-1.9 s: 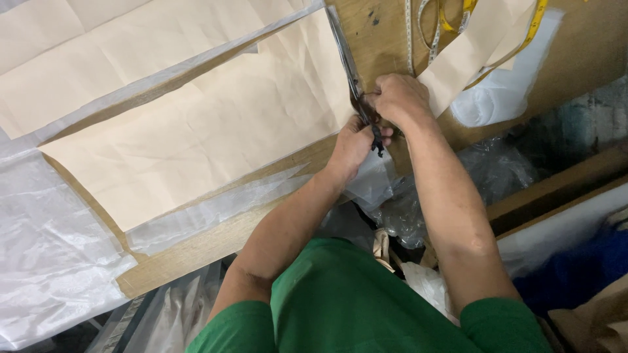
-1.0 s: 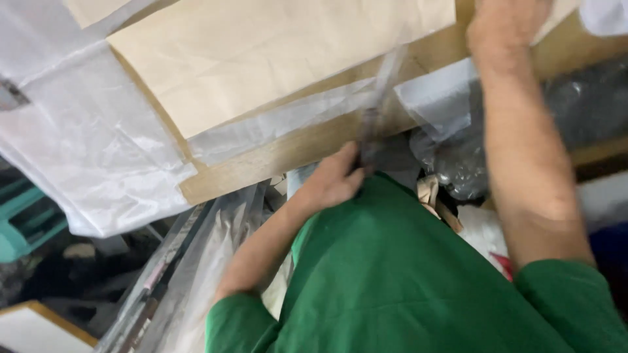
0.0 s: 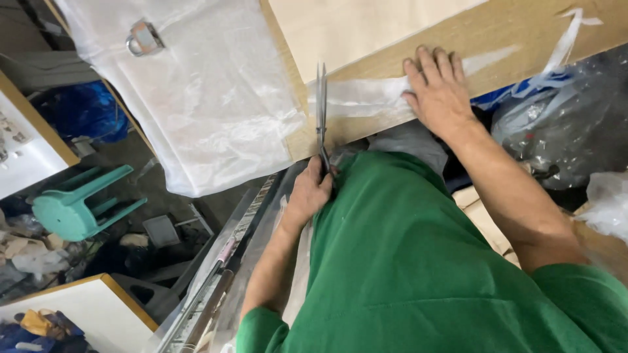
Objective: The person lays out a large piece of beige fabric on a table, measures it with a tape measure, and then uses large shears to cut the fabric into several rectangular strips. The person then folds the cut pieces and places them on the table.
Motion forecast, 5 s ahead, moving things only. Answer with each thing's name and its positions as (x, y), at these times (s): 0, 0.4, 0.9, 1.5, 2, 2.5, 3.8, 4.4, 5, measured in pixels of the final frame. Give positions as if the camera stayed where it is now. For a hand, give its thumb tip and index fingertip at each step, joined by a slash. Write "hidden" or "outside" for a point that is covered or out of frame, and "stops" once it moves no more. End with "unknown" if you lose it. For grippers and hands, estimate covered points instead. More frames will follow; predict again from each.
large metal shears: (322, 132) (298, 139) (237, 90) (214, 62) (205, 53) (215, 55) (244, 51) (262, 38) (285, 27)
long sheer white fabric scrap: (378, 96) (402, 131) hidden hidden hidden hidden hidden hidden hidden
left hand: (335, 173)/(327, 167) (306, 181)/(303, 178) (229, 130)/(224, 122) (178, 94)/(181, 84) (169, 81)/(163, 66) (178, 79)/(178, 79) (210, 75)/(220, 79) (231, 62)/(238, 67) (254, 51)/(259, 55)
right hand: (406, 96)/(407, 62) (430, 146)/(434, 125) (350, 79)/(385, 49) (327, 58)/(385, 31) stops

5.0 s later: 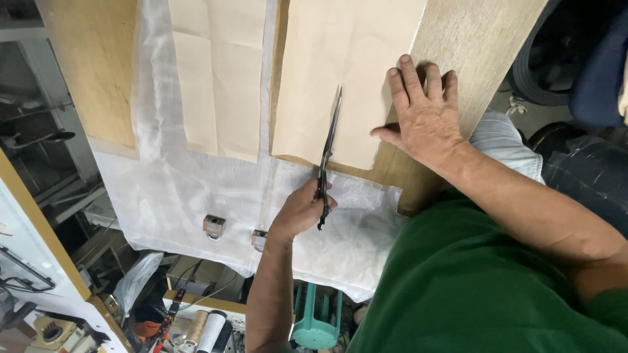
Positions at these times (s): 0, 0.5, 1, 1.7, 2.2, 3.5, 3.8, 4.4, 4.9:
large metal shears: (327, 157) (332, 135) (334, 120) (337, 97) (341, 81) (352, 28) (356, 13) outside outside
left hand: (329, 201)/(331, 190) (337, 181)/(337, 173) (332, 169)/(335, 166) (336, 147)/(340, 144) (342, 132)/(346, 128) (358, 80)/(358, 79) (362, 66)/(361, 66) (367, 32)/(367, 39) (371, 6)/(372, 16)
right hand: (374, 137)/(394, 69) (376, 131)/(393, 72) (388, 47)/outside (377, 30)/outside (377, 31)/outside outside outside outside outside

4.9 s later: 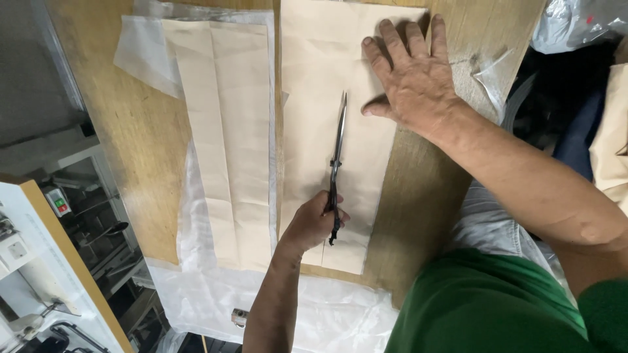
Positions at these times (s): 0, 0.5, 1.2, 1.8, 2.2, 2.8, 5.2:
large metal shears: (336, 164) (340, 145) (346, 120) (348, 105) (351, 91) (276, 240) (300, 310)
wide beige fabric panel with white lining: (341, 132) (341, 132) (341, 132) (341, 132) (341, 132) (341, 132) (355, 139)
left hand: (337, 212)/(342, 205) (341, 195)/(347, 189) (348, 172)/(351, 168) (349, 157)/(352, 154) (352, 146)/(354, 143) (307, 275)/(302, 263) (314, 303)/(314, 309)
right hand: (360, 115)/(366, 39) (361, 116)/(370, 31) (360, 114)/(369, 29) (359, 116)/(366, 27) (358, 114)/(366, 25) (362, 118)/(371, 31) (354, 57)/(319, 28)

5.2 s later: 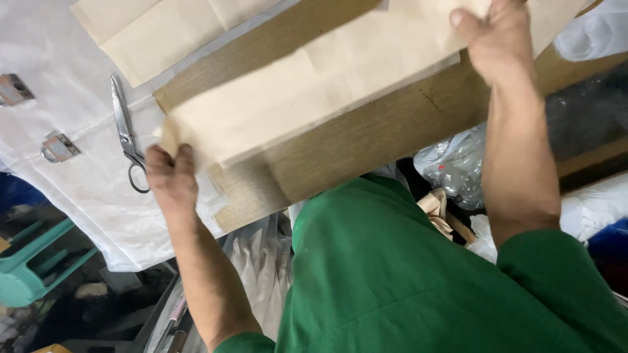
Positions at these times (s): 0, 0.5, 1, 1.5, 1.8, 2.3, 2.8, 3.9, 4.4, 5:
wide beige fabric panel with white lining: (319, 83) (335, 99) (323, 99) (331, 99) (336, 95) (327, 97) (334, 84) (317, 88) (332, 81) (290, 142)
left hand: (184, 146)/(176, 152) (226, 156)/(220, 159) (218, 158)/(209, 158) (225, 156)/(207, 148) (226, 154)/(213, 153) (219, 166)/(216, 168) (309, 115)/(286, 79) (360, 99)/(354, 69) (311, 134)/(301, 106) (299, 160)/(305, 133)
right hand: (455, 24)/outside (440, 52)/(442, 43) (451, 42)/(455, 39) (444, 48)/(451, 36) (427, 50)/(456, 21) (311, 117)/(312, 86) (296, 145)/(292, 126) (370, 71)/(387, 58) (378, 78)/(378, 74) (348, 186)/(336, 171)

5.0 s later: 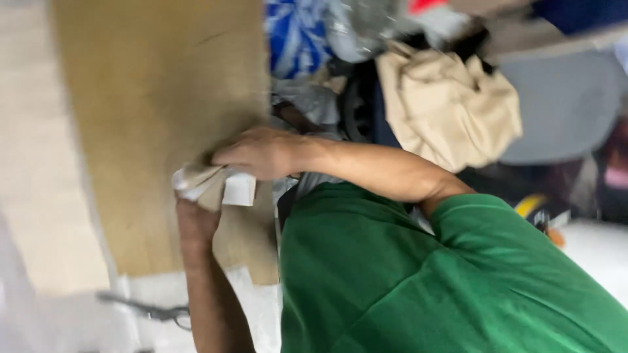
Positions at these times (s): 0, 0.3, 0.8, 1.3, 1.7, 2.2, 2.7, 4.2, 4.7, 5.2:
large metal shears: (152, 310) (152, 310) (152, 310) (152, 310) (152, 310) (152, 310) (152, 310) (168, 296) (202, 173) (205, 168)
wide beige fabric panel with white lining: (214, 184) (277, 172) (251, 139) outside outside outside hidden hidden hidden hidden
left hand: (226, 186)/(205, 169) (285, 186)/(281, 187) (254, 172)/(235, 168) (173, 97)/(147, 89) (157, 80)/(133, 74) (156, 79)/(135, 74) (157, 78)/(127, 69) (180, 295)/(178, 307) (215, 187)/(201, 193) (199, 191)/(182, 194)
right hand: (231, 160)/(213, 164) (291, 144)/(278, 141) (245, 101)/(245, 106) outside outside outside outside (218, 131)/(190, 112) (214, 127)/(192, 114) outside

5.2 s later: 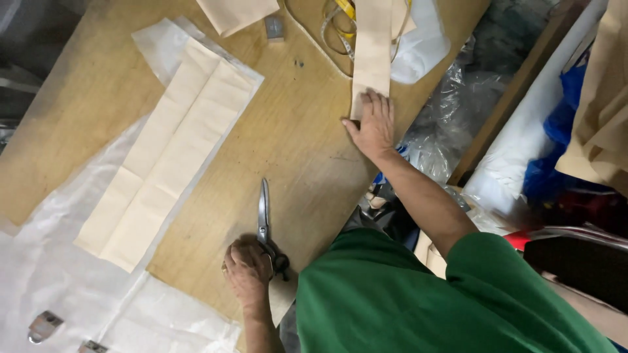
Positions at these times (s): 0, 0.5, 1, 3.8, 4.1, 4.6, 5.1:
creased tapered beige fabric panel: (169, 155) (169, 155) (169, 155) (191, 158) (178, 156) (171, 159) (165, 175)
narrow beige fabric strip: (373, 54) (363, 64) (349, 67) stops
left hand: (253, 250)/(238, 243) (274, 243)/(262, 237) (159, 270)/(139, 268) (117, 256)/(99, 258) (115, 258)/(95, 260) stops
right hand: (343, 119)/(362, 96) (349, 114)/(352, 107) (238, 137)/(236, 114) unknown

